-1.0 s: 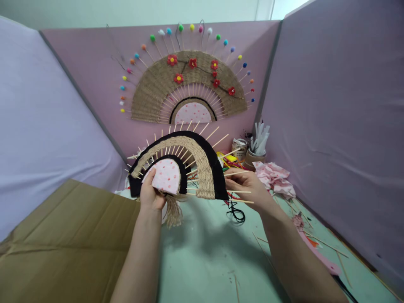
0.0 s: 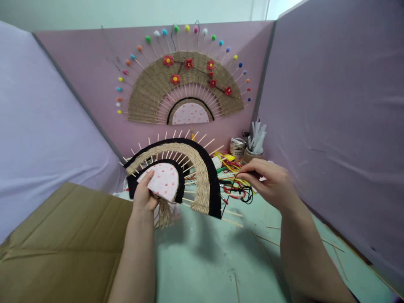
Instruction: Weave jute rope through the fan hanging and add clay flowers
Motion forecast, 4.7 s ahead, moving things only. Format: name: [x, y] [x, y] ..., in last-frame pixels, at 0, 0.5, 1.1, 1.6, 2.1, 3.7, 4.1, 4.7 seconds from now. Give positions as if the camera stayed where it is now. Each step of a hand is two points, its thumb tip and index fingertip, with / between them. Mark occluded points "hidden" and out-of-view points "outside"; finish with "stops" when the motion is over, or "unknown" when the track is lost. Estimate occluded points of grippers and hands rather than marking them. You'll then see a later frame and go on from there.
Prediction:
semicircular woven fan with black trim: [172, 161] [176, 165] [178, 169] [179, 175] [181, 178] hidden [175, 189] [184, 195]
black yarn strand: [245, 192] [236, 199] [238, 187] [233, 187] [234, 193] [216, 177] [221, 180] [241, 202]
left hand: [155, 172]/[157, 166] [157, 174]/[161, 167] [158, 175]/[161, 168] [157, 178]/[163, 173] [149, 171]/[163, 169] unknown
right hand: [239, 174]/[239, 176] [225, 178]/[226, 184] [236, 167]/[234, 169] [239, 166]/[238, 169] [221, 180]/[221, 186] [229, 177]/[228, 181] [235, 192]/[228, 182] [229, 182]/[230, 187]

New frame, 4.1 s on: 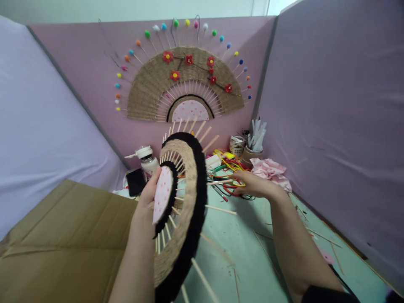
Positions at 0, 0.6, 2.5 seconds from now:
semicircular woven fan with black trim: [175, 187] [184, 192] [188, 199]
black yarn strand: [221, 178] [241, 199] [242, 194]
right hand: [235, 190]/[227, 180] [229, 179]/[231, 184] [230, 164]/[231, 162]

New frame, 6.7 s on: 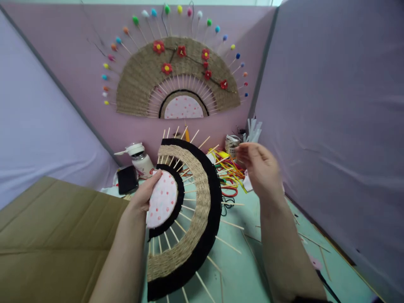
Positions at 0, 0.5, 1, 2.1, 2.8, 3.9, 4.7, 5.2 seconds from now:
semicircular woven fan with black trim: [181, 199] [183, 203] [192, 222] [186, 241] [187, 255] [190, 261] [188, 253] [187, 252]
black yarn strand: [227, 202] [230, 200] [231, 198] [233, 202] [225, 204] [219, 185] [214, 184] [215, 183]
left hand: [162, 174]/[167, 179] [165, 176]/[170, 181] [176, 193]/[182, 199] [174, 204]/[176, 214] [171, 212]/[173, 220] [177, 216]/[177, 225] [172, 214]/[175, 221] [172, 214]/[182, 218]
right hand: [250, 145]/[241, 147] [231, 164]/[231, 169] [228, 175]/[230, 180] [231, 176]/[235, 183] [213, 194]/[215, 196] [211, 171]/[212, 174] [203, 181]/[206, 183] [207, 175]/[208, 176]

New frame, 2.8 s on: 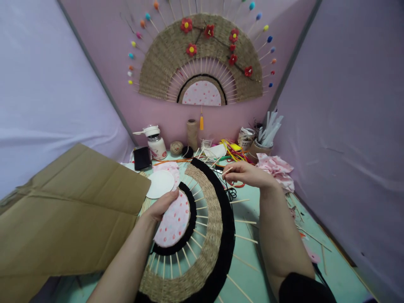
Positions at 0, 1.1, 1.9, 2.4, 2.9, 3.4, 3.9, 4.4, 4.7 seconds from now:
semicircular woven fan with black trim: [191, 227] [194, 232] [193, 226] [192, 225] [203, 233] [207, 235] [206, 233] [203, 230] [209, 235]
black yarn strand: [231, 192] [227, 173] [220, 173] [222, 171] [225, 166] [230, 169] [224, 169] hidden hidden
left hand: [180, 190]/[181, 197] [186, 194]/[185, 202] [181, 192]/[183, 198] [181, 192]/[190, 197] [195, 196]/[200, 204] [197, 198]/[201, 206] [196, 197]/[198, 206] [192, 195]/[197, 204] [199, 199]/[205, 208]
right hand: [223, 177]/[224, 180] [223, 157]/[224, 160] [214, 166]/[216, 169] [218, 161]/[219, 162] [220, 154]/[222, 158] [225, 151]/[226, 154] [218, 157]/[221, 163] unknown

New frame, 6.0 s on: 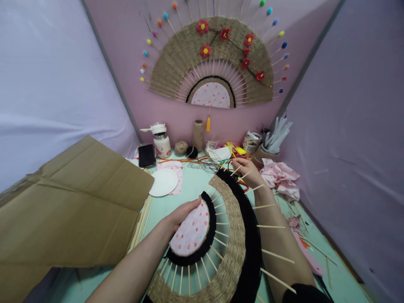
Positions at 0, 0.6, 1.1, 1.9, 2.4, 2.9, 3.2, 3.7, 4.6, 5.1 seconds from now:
semicircular woven fan with black trim: [211, 236] [212, 236] [217, 246] [210, 232] [210, 232] [211, 231] [211, 230] [211, 228] [206, 218] [206, 217]
left hand: [201, 198]/[207, 209] [202, 199]/[206, 211] [207, 204]/[209, 217] [200, 196]/[203, 207] [198, 194]/[203, 206] [199, 195]/[203, 204] [200, 195]/[202, 204] [199, 195]/[201, 202] [190, 189]/[196, 195] [190, 189]/[196, 195]
right hand: [231, 161]/[228, 164] [228, 161]/[226, 166] [225, 164]/[225, 169] [228, 164]/[227, 166] [220, 171]/[217, 170] [226, 171]/[224, 171] [229, 169]/[228, 169] [237, 161]/[238, 165] [226, 170]/[224, 170] [234, 165]/[233, 166]

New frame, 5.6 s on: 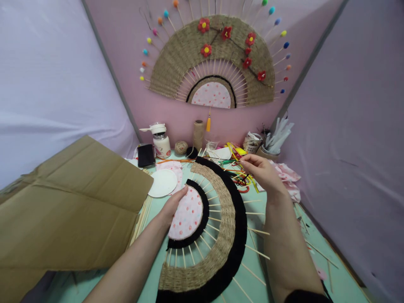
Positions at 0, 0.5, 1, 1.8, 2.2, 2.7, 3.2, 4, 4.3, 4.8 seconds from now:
semicircular woven fan with black trim: [206, 215] [202, 212] [202, 212] [198, 204] [197, 202] [195, 200] [194, 196] [190, 192] [189, 191] [199, 193]
black yarn strand: [242, 177] [239, 182] [240, 184] [244, 180] [238, 185] [237, 182] [239, 179] [234, 185] [233, 185] [236, 180]
left hand: [188, 189]/[193, 194] [185, 187]/[194, 192] [184, 186]/[192, 189] [179, 183]/[189, 185] [178, 183]/[189, 184] [175, 182]/[185, 182] [172, 180]/[181, 180] [168, 180]/[176, 178] [167, 180]/[174, 177] [176, 185]/[181, 182]
right hand: [240, 162]/[240, 164] [232, 172]/[228, 172] [233, 171]/[230, 171] [241, 166]/[241, 168] [231, 176]/[230, 179] [234, 172]/[232, 174] [237, 168]/[236, 170] [225, 173]/[219, 173] [228, 167]/[221, 169] [230, 165]/[230, 172]

